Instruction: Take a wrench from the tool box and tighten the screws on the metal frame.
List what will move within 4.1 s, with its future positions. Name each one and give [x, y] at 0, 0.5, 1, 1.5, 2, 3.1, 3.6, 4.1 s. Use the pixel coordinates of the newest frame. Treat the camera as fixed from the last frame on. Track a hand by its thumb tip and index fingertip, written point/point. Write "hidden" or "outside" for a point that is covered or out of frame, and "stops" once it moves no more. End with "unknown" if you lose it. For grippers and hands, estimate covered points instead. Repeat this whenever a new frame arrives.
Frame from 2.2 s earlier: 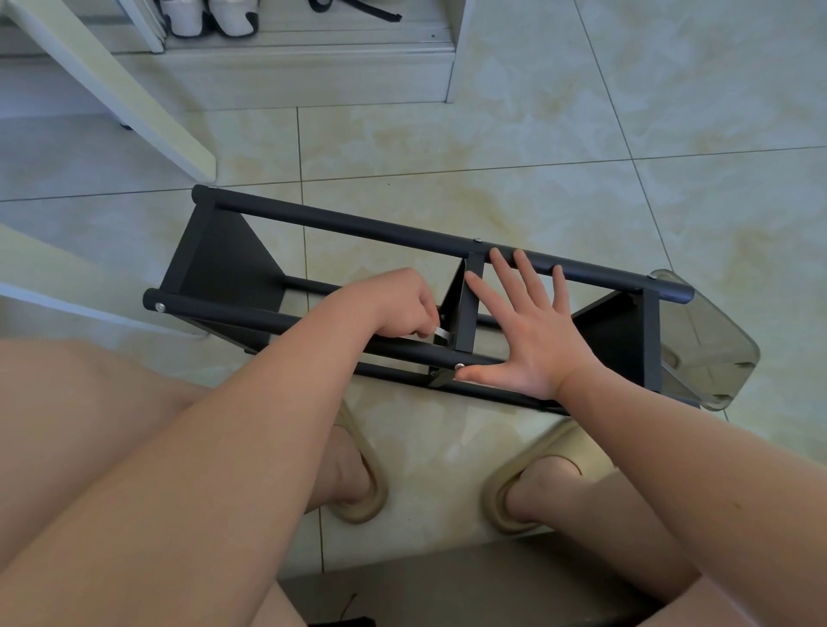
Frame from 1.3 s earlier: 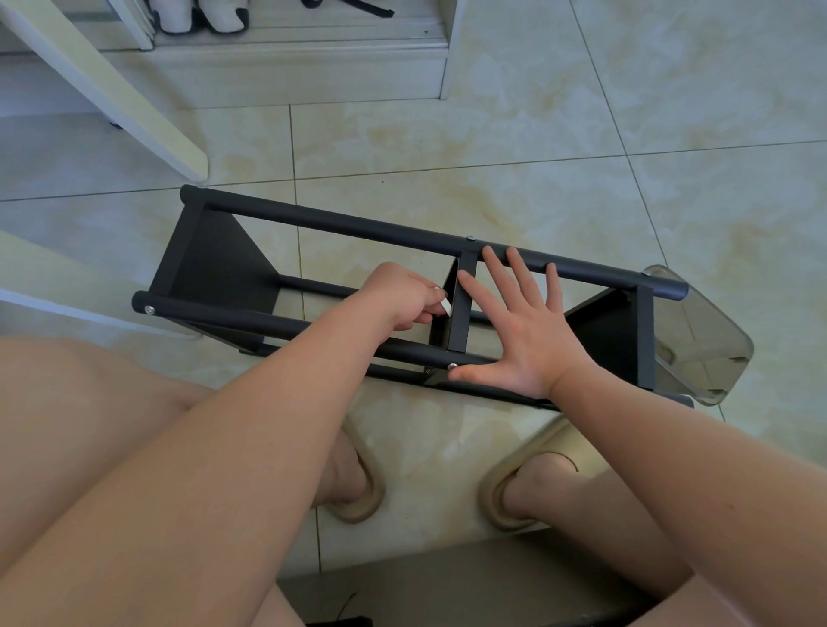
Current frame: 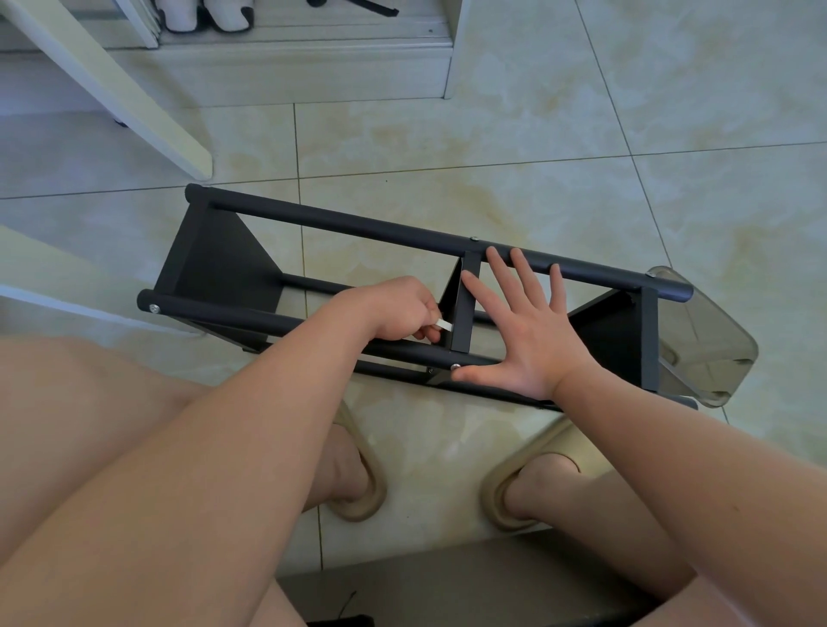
small silver wrench: [442, 324] [442, 335] [443, 322] [444, 310] [446, 299] [449, 306] [449, 304] [445, 317]
left hand: [432, 313]/[441, 326] [431, 331]/[435, 339] [430, 330]/[437, 333] [447, 303]/[448, 303] [447, 291]/[449, 291] [447, 287]/[451, 293] [445, 288]/[448, 295] [437, 302]/[446, 314]

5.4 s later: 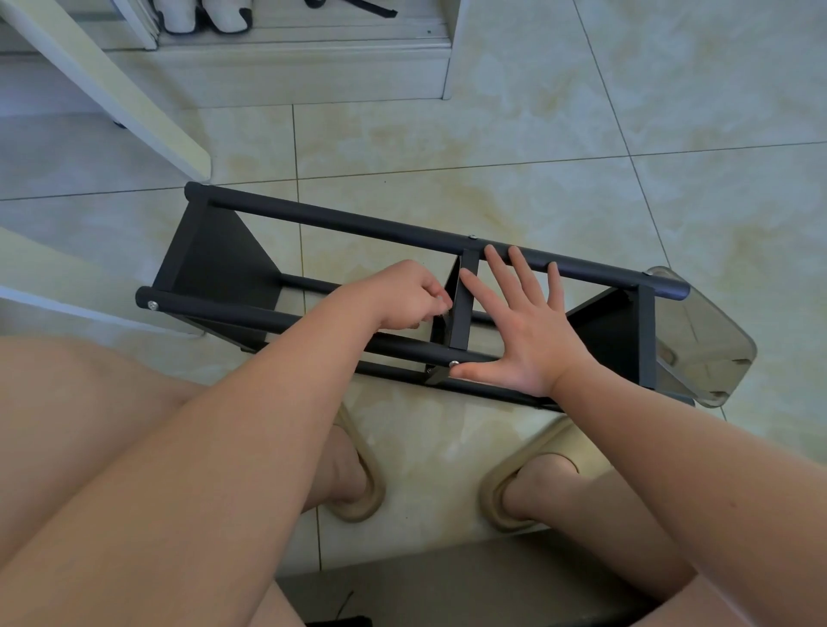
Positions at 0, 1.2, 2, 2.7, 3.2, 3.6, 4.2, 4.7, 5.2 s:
black three-tier metal rack: [415, 305] [415, 305] [415, 305] [415, 305] [421, 304] [423, 302] [412, 231] [407, 194] [392, 209]
small silver wrench: hidden [445, 315] [440, 322] [438, 336] [442, 212] [443, 226] [427, 164] [417, 216] [416, 245]
left hand: [444, 306]/[449, 309] [442, 298]/[444, 307] [428, 309]/[437, 320] [421, 334]/[422, 344] [415, 200]/[417, 210] [422, 222]/[422, 237] [399, 160]/[404, 161] [399, 219]/[400, 222] [402, 244]/[402, 249]
right hand: [448, 366]/[463, 268] [446, 370]/[462, 271] [445, 370]/[462, 271] [446, 370]/[461, 272] [491, 281]/[486, 229] [511, 258]/[532, 268] [497, 202]/[513, 203] [471, 257]/[485, 256] [436, 269]/[445, 203]

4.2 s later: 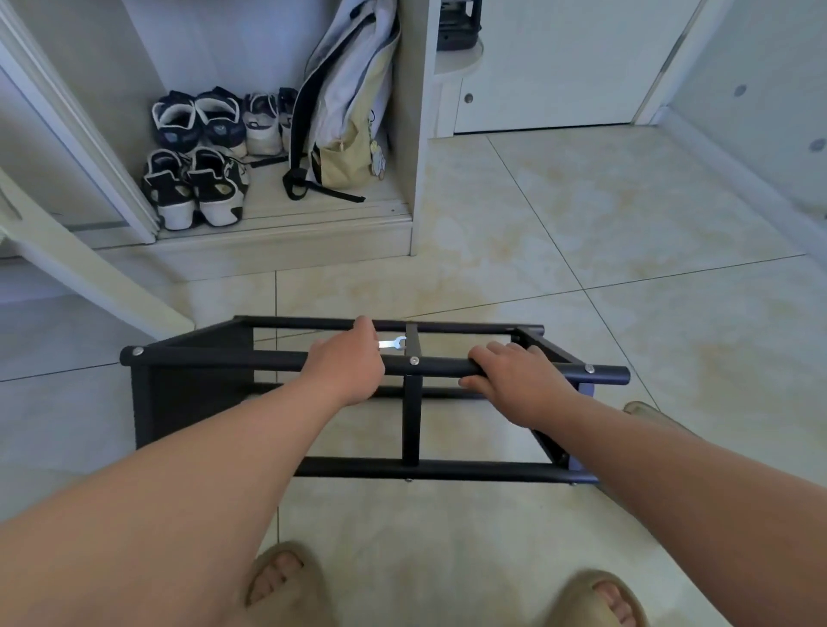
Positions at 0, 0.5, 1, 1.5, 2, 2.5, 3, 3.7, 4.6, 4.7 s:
black three-tier metal rack: [381, 401] [379, 353] [369, 366] stops
small silver wrench: [389, 344] [388, 378] [390, 404] [392, 433] [394, 416] [396, 410] [396, 406] [395, 412] [392, 426] [392, 427]
left hand: [363, 343]/[367, 343] [371, 383]/[371, 386] [376, 404]/[377, 409] [384, 433]/[389, 437] [391, 411]/[393, 413] [397, 406]/[396, 405] [394, 400]/[394, 400] [391, 406]/[393, 413] [385, 428]/[387, 435] [386, 430]/[387, 436]
right hand: [459, 374]/[476, 370] [445, 415]/[459, 413] [410, 435]/[415, 362] [392, 445]/[399, 380] stops

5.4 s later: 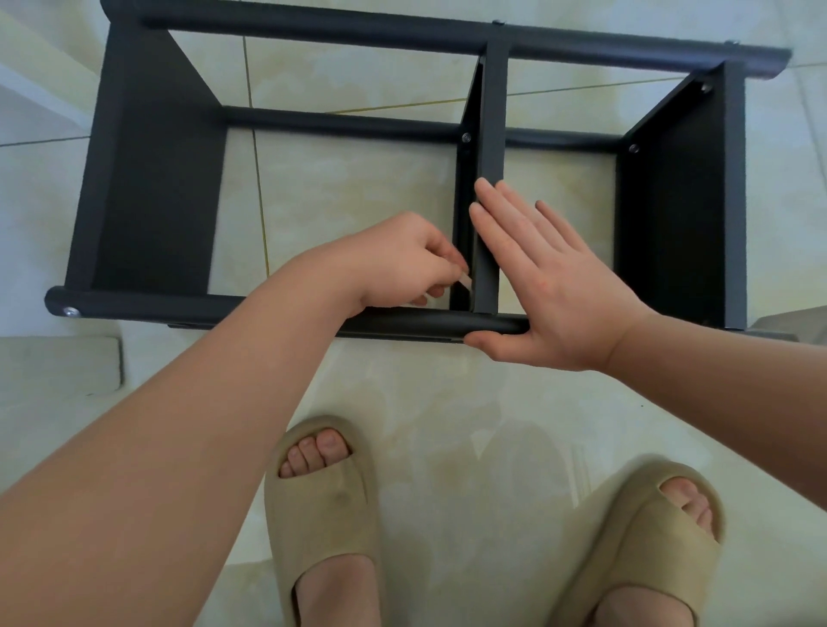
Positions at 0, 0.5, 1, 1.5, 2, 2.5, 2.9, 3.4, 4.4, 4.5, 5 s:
small silver wrench: [463, 279] [462, 248] [465, 255] [465, 258] [463, 272] [458, 287] [461, 294] [450, 279] [464, 248] [463, 256] [462, 264]
left hand: [458, 270]/[470, 275] [464, 242]/[460, 241] [467, 244]/[470, 250] [466, 251]/[473, 266] [451, 261]/[462, 272] [443, 289]/[459, 300] [451, 301]/[459, 305] [434, 267]/[449, 272] [459, 227]/[458, 233] [458, 235]/[457, 239] [457, 247]/[463, 263]

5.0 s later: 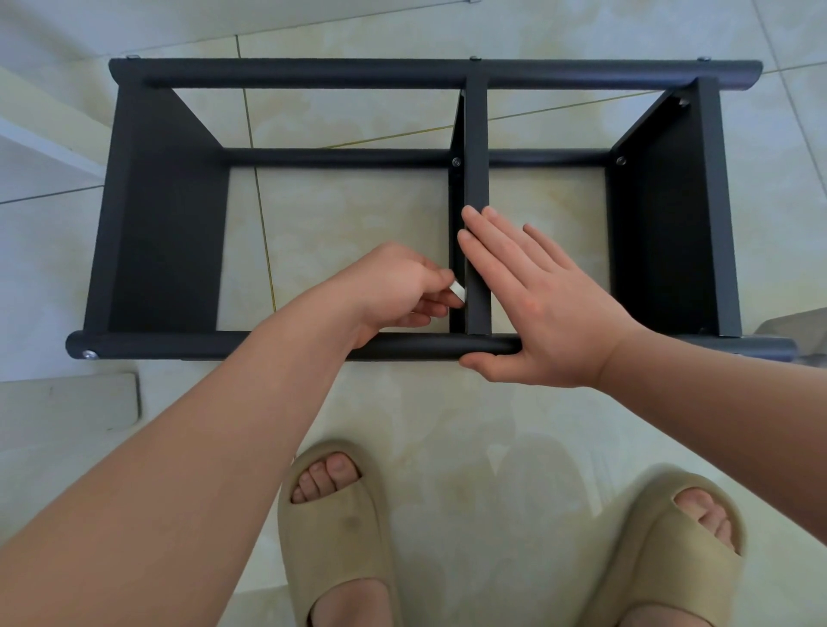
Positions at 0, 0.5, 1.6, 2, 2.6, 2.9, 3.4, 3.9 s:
small silver wrench: [456, 288] [451, 303] [443, 309] [453, 293] [456, 272] [456, 282] [457, 285] [453, 297]
left hand: [450, 273]/[457, 287] [437, 295]/[446, 309] [429, 305]/[438, 305] [455, 275]/[451, 281] [459, 257]/[454, 261] [457, 265]/[453, 270] [456, 267]/[456, 280] [443, 286]/[451, 296]

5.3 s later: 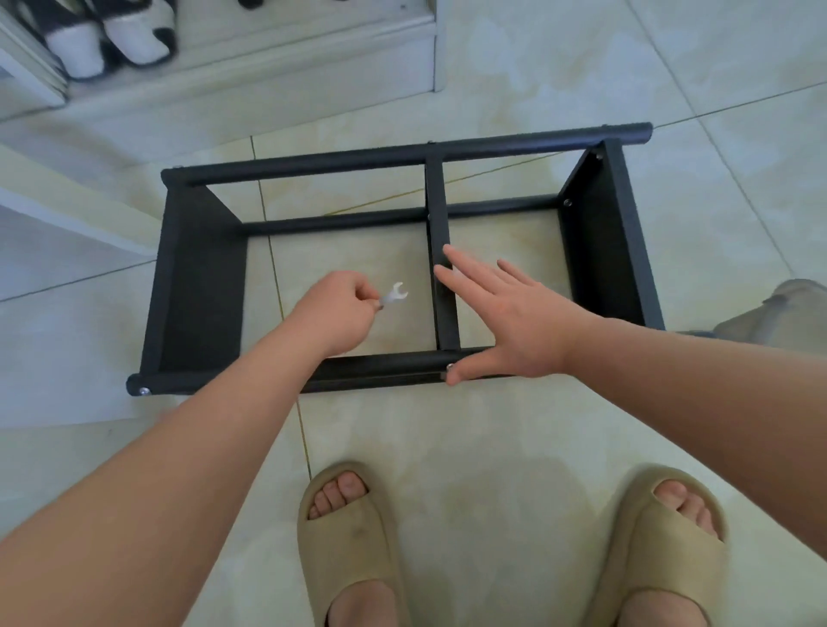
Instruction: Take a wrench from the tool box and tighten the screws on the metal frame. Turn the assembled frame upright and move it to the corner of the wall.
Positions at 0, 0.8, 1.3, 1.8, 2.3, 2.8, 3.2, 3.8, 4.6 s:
black three-tier metal rack: [401, 259] [401, 259] [401, 259] [401, 259] [391, 265] [398, 248] [406, 268] [493, 239] [678, 21]
small silver wrench: [390, 297] outside outside outside hidden hidden hidden hidden hidden
left hand: [380, 299]/[384, 308] [813, 326]/[786, 337] [797, 359]/[792, 358] [695, 303]/[693, 297] [527, 374]/[515, 345] [571, 314]/[540, 312] [621, 171]/[596, 157] outside outside
right hand: [443, 370]/[439, 263] outside outside outside/[817, 293] [666, 352]/[657, 321] [694, 298]/[706, 281] outside unknown

